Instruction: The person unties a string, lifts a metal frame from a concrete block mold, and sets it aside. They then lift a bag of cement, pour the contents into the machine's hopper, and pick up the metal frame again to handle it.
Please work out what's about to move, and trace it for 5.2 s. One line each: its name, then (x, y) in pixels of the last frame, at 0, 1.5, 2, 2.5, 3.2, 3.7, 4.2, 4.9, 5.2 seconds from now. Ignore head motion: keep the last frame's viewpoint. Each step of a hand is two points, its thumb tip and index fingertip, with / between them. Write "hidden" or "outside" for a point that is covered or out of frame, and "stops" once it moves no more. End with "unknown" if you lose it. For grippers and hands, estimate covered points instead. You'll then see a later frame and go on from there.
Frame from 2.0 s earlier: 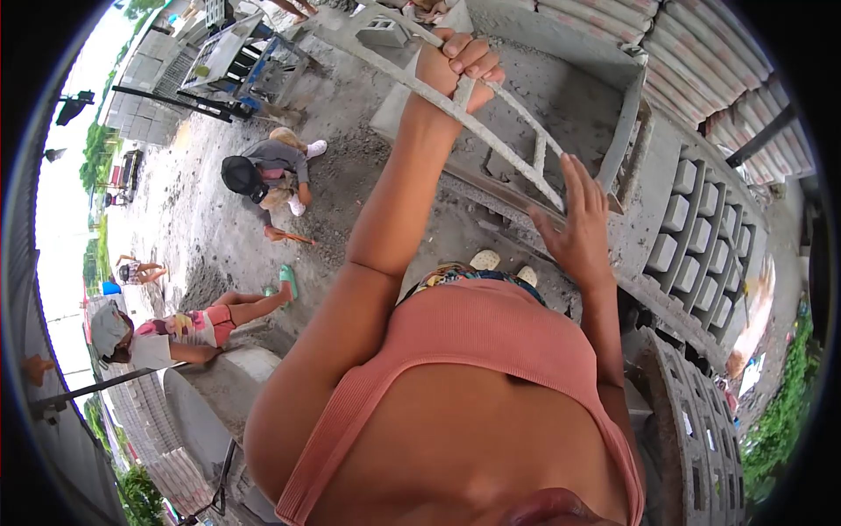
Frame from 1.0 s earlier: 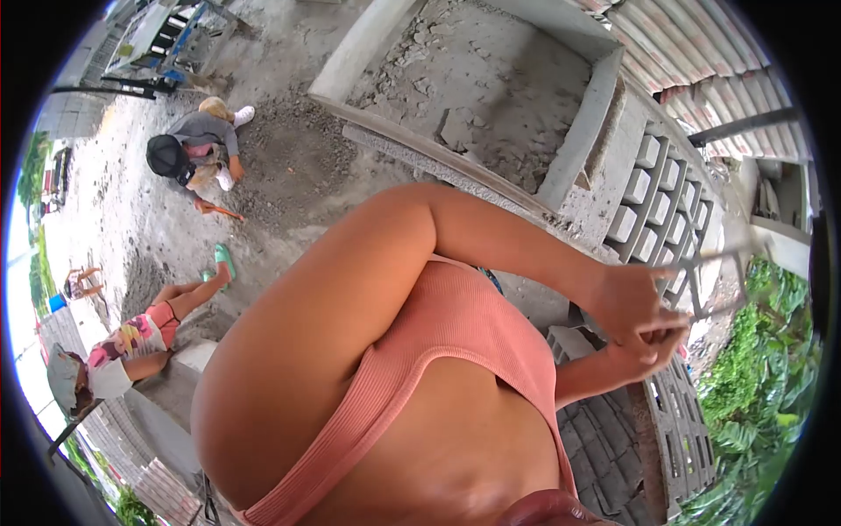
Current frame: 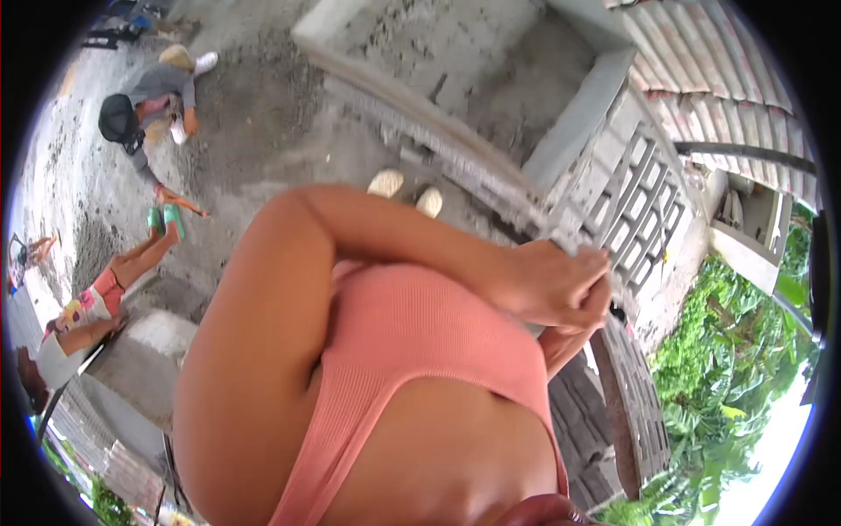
narrow ladder-shaped metal frame: (611, 226) (636, 207) (595, 218) (604, 165) (620, 172) (671, 190) (635, 240) (142, 171) (160, 137)
large square metal hopper frame: (467, 72) (467, 72) (467, 72) (467, 72) (467, 72) (467, 72) (467, 72) (469, 49) (497, 87)
left hand: (597, 324)/(595, 270) (567, 329)/(617, 286) (584, 300)/(614, 254) (605, 268)/(621, 223) (608, 287)/(619, 224) (582, 300)/(634, 268) (572, 290)/(604, 166) (99, 320)/(123, 202) (104, 217)/(147, 146)
right hand: (594, 267)/(583, 261) (626, 266)/(602, 290) (621, 245)/(600, 253) (610, 221)/(601, 224) (629, 221)/(616, 240) (653, 257)/(622, 265) (602, 265)/(616, 189) (493, 150)/(494, 143) (553, 215)/(553, 209)

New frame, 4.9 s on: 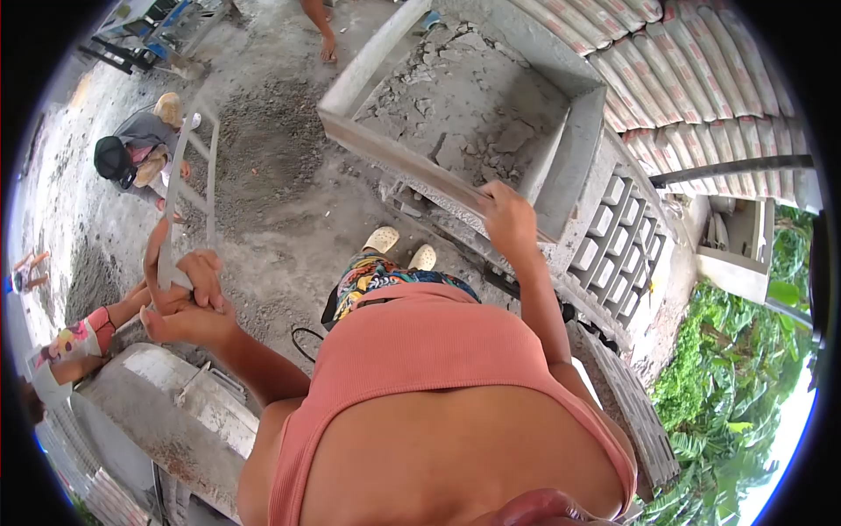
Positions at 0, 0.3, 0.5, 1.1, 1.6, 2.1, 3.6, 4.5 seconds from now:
narrow ladder-shaped metal frame: (192, 191) (203, 165) (250, 102) (449, 95) (503, 205) (512, 89) outside (269, 14)
large square metal hopper frame: (467, 112) (489, 145) (492, 148) (487, 140) (487, 140) (487, 140) (493, 147) (487, 143)
left hand: (132, 319)/(164, 217) (145, 225)/(186, 171) (173, 148)/(232, 106) (391, 190)/(467, 145) (438, 297)/(479, 272) (490, 171)/(511, 152) (146, 67)/outside (183, 40)/(216, 33)
right hand: (489, 201)/(489, 195) (543, 256)/(542, 250) (543, 259)/(545, 251) (525, 226)/(487, 206) (510, 210)/(498, 198) (519, 106)/(511, 101) (487, 220)/(480, 213) (276, 71)/(264, 82)

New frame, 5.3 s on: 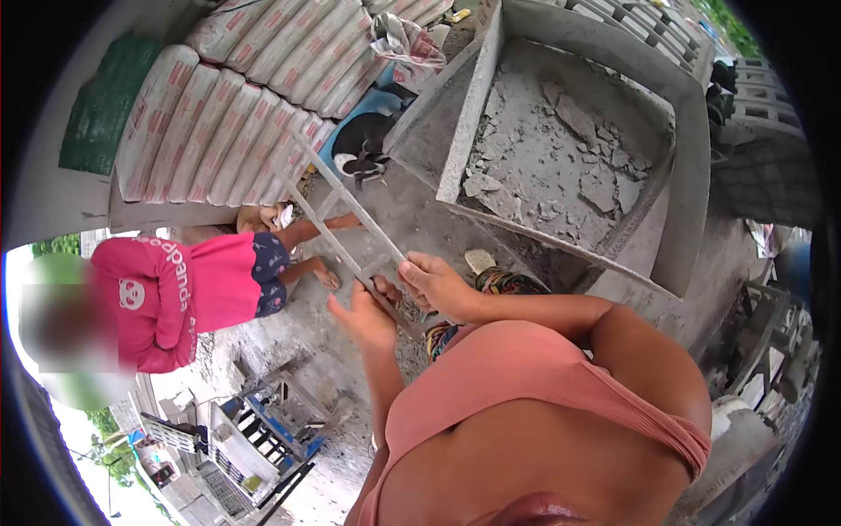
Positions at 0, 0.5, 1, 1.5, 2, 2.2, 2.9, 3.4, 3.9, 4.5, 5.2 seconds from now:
narrow ladder-shaped metal frame: (347, 226) (384, 157) (267, 173) (274, 170) (301, 162) (311, 178) (389, 163) (316, 163) (315, 145) (295, 136) (340, 133)
left hand: (332, 293)/(373, 265) (346, 182)/(381, 197) (281, 215)/(307, 205) (269, 213)/(296, 207) (287, 200)/(317, 202) (311, 200)/(336, 204) (350, 180)/(380, 205) (302, 178)/(332, 193) (286, 158)/(308, 178) (263, 154)/(293, 166) (316, 155)/(325, 181)
right hand: (405, 260)/(410, 279) (418, 218)/(406, 233) (317, 211)/(315, 223) (321, 204)/(310, 219) (344, 205)/(326, 214) (361, 205)/(345, 215) (395, 224)/(390, 225) (352, 186)/(340, 198) (334, 176)/(320, 182) (319, 159)/(312, 169) (338, 186)/(333, 191)

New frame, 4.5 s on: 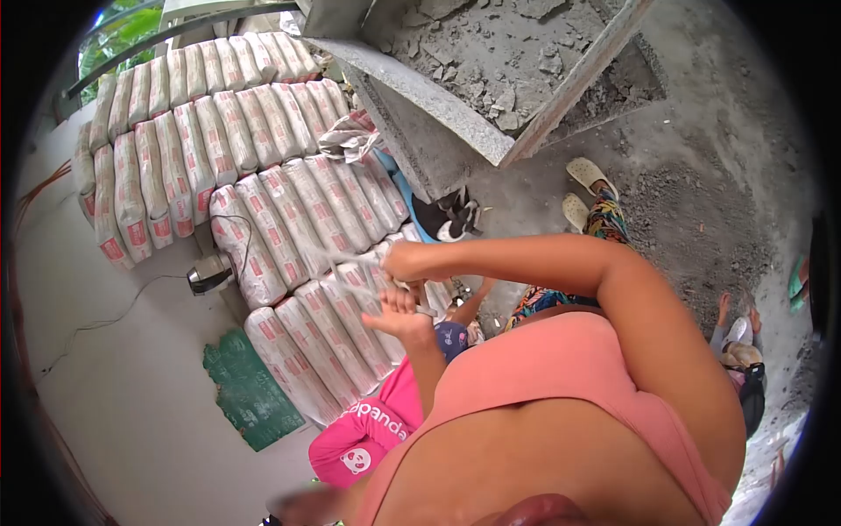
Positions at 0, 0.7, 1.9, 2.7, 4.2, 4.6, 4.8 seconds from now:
narrow ladder-shaped metal frame: (357, 279) (376, 240) (323, 240) (466, 65) (719, 123) (735, 158) (773, 201)
large square metal hopper frame: (484, 50) (484, 50) (484, 50) (498, 23) outside outside outside
left hand: (359, 312)/(384, 295) (386, 270)/(413, 276) (386, 297)/(407, 304) (674, 111)/(703, 143) (743, 85)/(738, 74) (753, 112)/(746, 100) (792, 158)/(784, 135)
right hand: (388, 271)/(395, 281) (422, 268)/(427, 274) outside outside unknown

